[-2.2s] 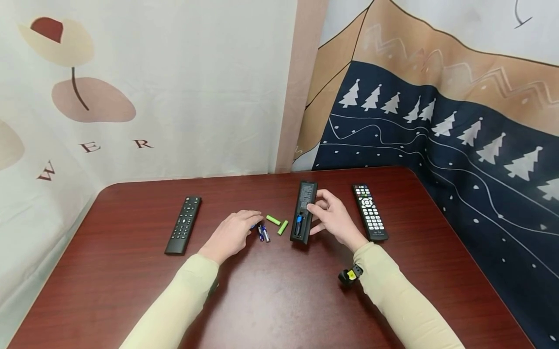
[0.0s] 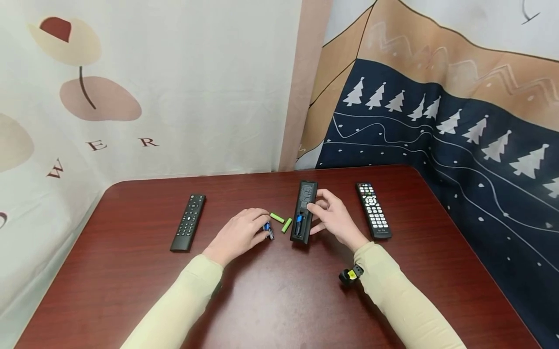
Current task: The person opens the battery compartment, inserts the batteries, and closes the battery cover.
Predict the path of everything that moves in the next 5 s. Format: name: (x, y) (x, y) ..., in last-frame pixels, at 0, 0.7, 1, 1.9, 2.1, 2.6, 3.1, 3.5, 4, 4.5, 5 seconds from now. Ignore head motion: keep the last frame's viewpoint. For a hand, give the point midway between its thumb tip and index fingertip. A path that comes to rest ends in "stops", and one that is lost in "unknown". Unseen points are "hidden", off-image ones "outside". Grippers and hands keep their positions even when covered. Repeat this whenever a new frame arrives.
blue battery: (266, 227) (272, 231) (274, 233) (284, 235) (286, 236) (291, 238) stops
left hand: (261, 229) (269, 231) (272, 232) (278, 236) (282, 236) (286, 239) stops

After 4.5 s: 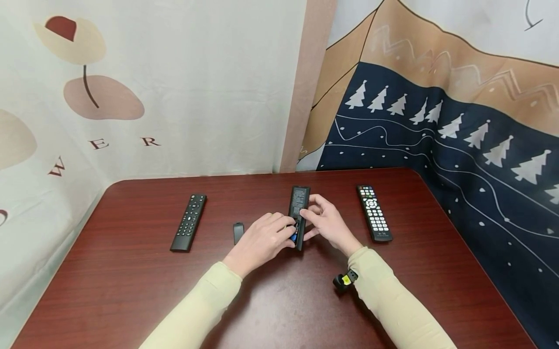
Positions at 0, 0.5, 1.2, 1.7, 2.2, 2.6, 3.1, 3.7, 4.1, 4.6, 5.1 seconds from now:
left hand: (287, 240) (287, 240) (288, 236) (289, 235) (288, 237) (283, 237) (274, 235) (261, 235) (255, 234) (248, 235) (241, 236)

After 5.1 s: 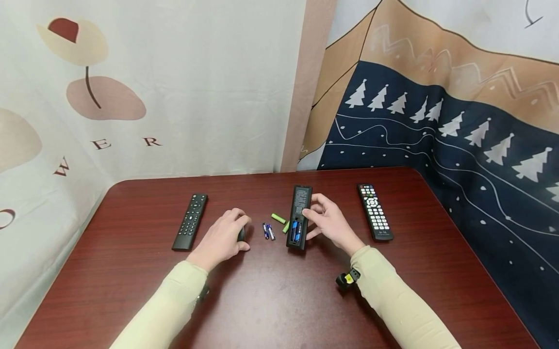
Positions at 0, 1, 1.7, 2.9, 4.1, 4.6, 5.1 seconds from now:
black battery cover: (242, 234) (240, 234) (242, 235) (261, 232) (283, 233) (286, 234) (288, 235)
left hand: (242, 235) (238, 235) (239, 234) (256, 233) (279, 236) (282, 237) (284, 238)

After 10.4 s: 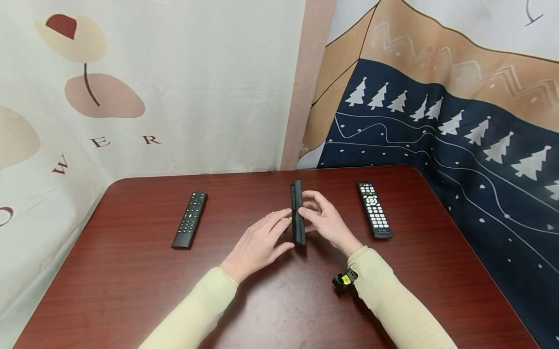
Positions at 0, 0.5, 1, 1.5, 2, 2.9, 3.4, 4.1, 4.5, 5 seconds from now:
black remote control: (298, 212) (302, 213) (310, 212) (317, 213) (327, 212) (336, 212) (340, 213) (345, 216) stops
left hand: (285, 234) (276, 232) (264, 229) (252, 228) (238, 224) (212, 221) (199, 221) (190, 221) stops
right hand: (292, 202) (295, 202) (301, 202) (308, 203) (316, 201) (326, 201) (329, 203) (333, 205) stops

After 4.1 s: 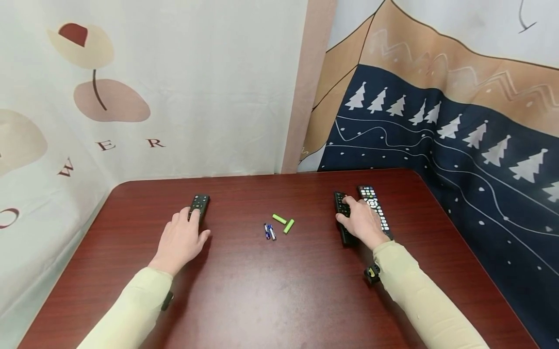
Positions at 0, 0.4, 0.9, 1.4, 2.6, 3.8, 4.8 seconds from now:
slim black remote control: (193, 222) (193, 222) (193, 222) (193, 221) (197, 216) (191, 212) (201, 208)
left hand: (193, 222) (192, 221) (192, 223) (194, 218) (193, 212) (184, 210) (193, 196)
right hand: (333, 207) (335, 208) (335, 208) (335, 208) (338, 204) (343, 202) (335, 201)

